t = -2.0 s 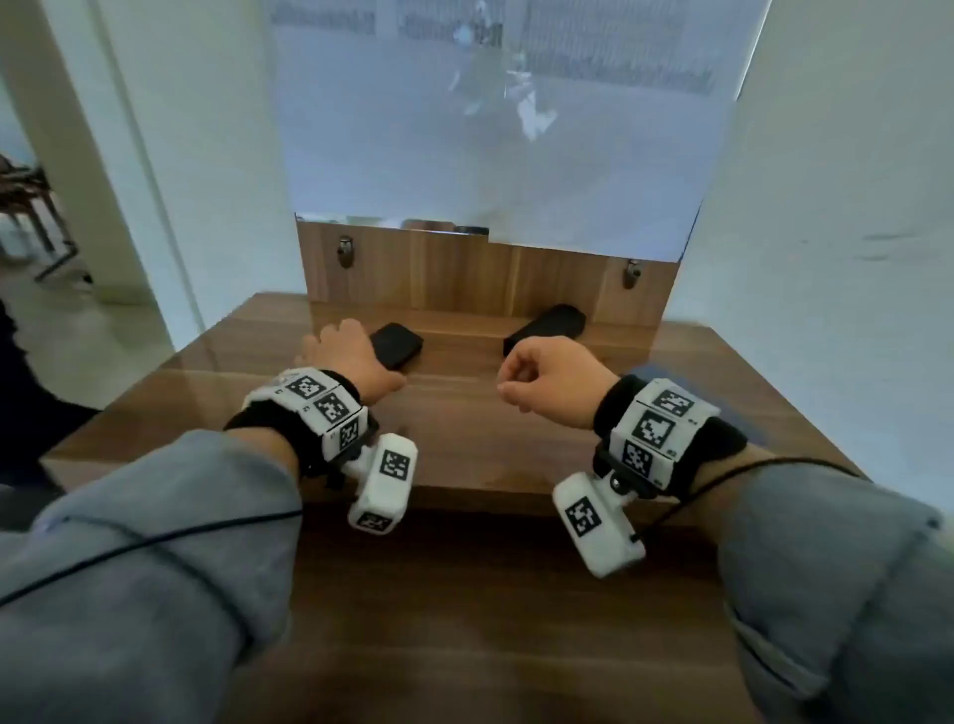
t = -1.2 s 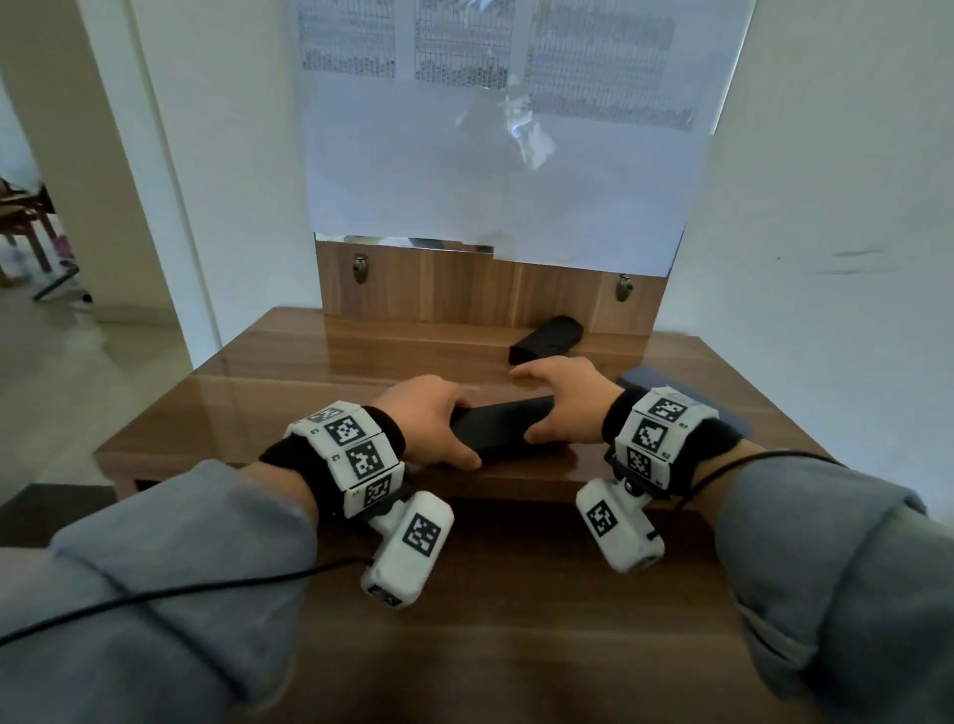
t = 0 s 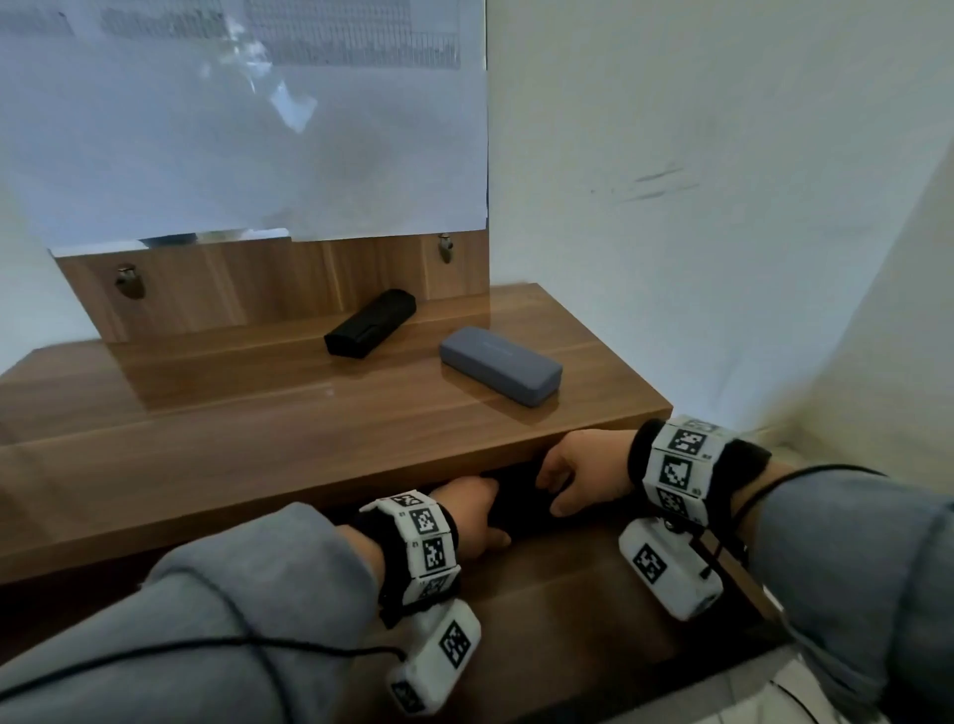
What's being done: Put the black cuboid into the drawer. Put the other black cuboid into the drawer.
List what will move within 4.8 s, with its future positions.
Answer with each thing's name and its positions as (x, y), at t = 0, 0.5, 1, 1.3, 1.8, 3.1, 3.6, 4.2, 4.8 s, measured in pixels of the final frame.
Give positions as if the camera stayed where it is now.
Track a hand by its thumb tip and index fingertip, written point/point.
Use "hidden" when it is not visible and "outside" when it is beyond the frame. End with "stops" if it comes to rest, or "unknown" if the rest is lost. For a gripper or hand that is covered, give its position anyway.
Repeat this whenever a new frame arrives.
black cuboid case: (370, 324) (370, 324) (370, 324) (378, 318) (377, 325) (495, 511) (560, 554) (565, 553) (575, 570)
gray cuboid case: (499, 364) (499, 364) (499, 364) (499, 364) (499, 364) (499, 364) (499, 364) (499, 364) (524, 373)
left hand: (509, 539)/(497, 500) (521, 536)/(506, 504) (432, 369)/(414, 351) (387, 348)/(346, 328) (378, 352)/(349, 355) (456, 546)/(447, 486) (531, 580)/(521, 525) (529, 600)/(515, 517) (507, 398)/(477, 351)
right hand: (552, 509)/(536, 483) (539, 503)/(525, 480) (510, 497)/(500, 481) (504, 497)/(492, 484) (499, 493)/(492, 486) (562, 532)/(533, 471) (620, 572)/(595, 530) (579, 532)/(566, 506) (538, 396)/(558, 342)

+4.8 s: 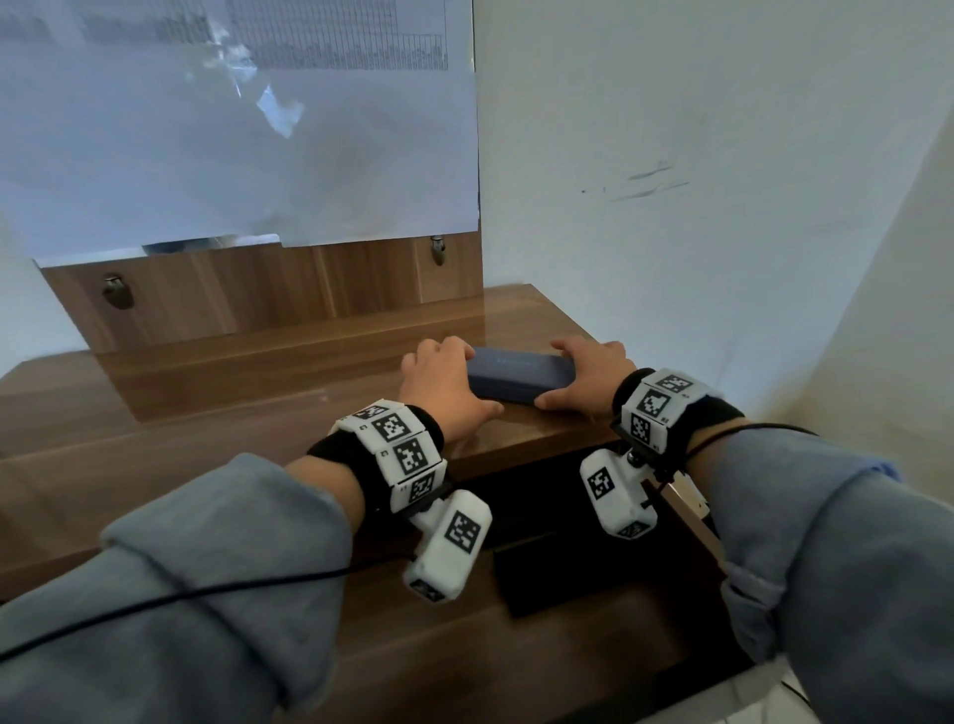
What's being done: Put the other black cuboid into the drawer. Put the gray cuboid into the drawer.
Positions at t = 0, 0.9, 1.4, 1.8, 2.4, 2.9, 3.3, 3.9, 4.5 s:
gray cuboid case: (519, 375) (530, 450) (514, 468) (524, 490) (589, 594) (620, 617) (619, 623) (615, 680) (615, 680)
wooden drawer with black front: (417, 649) (417, 649) (417, 649) (417, 649) (417, 649) (417, 649) (417, 649) (417, 649) (309, 656)
left hand: (502, 401)/(471, 353) (496, 507)/(474, 433) (475, 539)/(452, 453) (492, 554)/(467, 477) (557, 642)/(520, 592) (589, 671)/(533, 623) (570, 654)/(544, 598) (562, 684)/(533, 641) outside/(469, 619)
right hand: (534, 398)/(552, 343) (570, 477)/(552, 411) (554, 497)/(531, 419) (576, 520)/(547, 446) (584, 529)/(569, 470) (592, 520)/(579, 469) (597, 526)/(583, 480) (579, 714)/(567, 632) outside/(512, 646)

